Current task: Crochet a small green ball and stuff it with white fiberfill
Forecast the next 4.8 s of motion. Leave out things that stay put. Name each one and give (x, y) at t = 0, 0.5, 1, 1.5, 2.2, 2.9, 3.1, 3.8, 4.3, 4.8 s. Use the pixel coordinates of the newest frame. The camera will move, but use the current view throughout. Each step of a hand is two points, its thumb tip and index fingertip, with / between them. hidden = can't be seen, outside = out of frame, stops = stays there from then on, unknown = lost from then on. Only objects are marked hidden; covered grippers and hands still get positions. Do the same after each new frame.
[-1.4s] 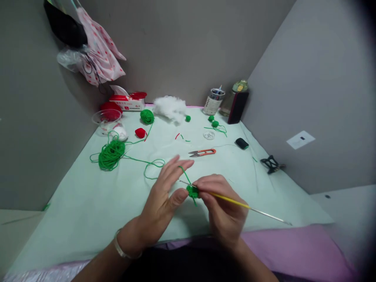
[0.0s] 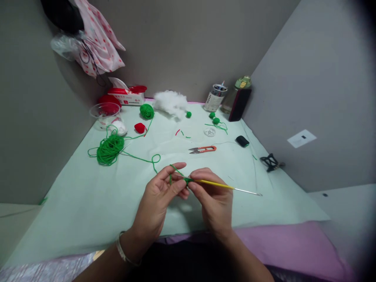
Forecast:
yellow-handled crochet hook: (216, 184) (216, 181) (217, 184) (222, 178) (231, 193) (225, 183) (224, 190) (222, 177) (231, 191) (203, 226)
left hand: (188, 176)/(185, 165) (191, 178)/(187, 169) (190, 179)/(186, 166) (187, 179)/(187, 166) (186, 183)/(183, 167) (187, 182)/(185, 166) (189, 182)/(185, 166) (187, 181)/(189, 171) (186, 184)/(186, 171) (188, 185)/(186, 167)
right hand: (189, 182)/(192, 178) (190, 179)/(191, 176) (190, 181)/(192, 179) (205, 176)/(197, 176) (207, 188)/(197, 186) (205, 180)/(196, 181) (195, 186)/(187, 183) (206, 176)/(198, 178) (207, 187)/(197, 188) (187, 198)/(181, 192)

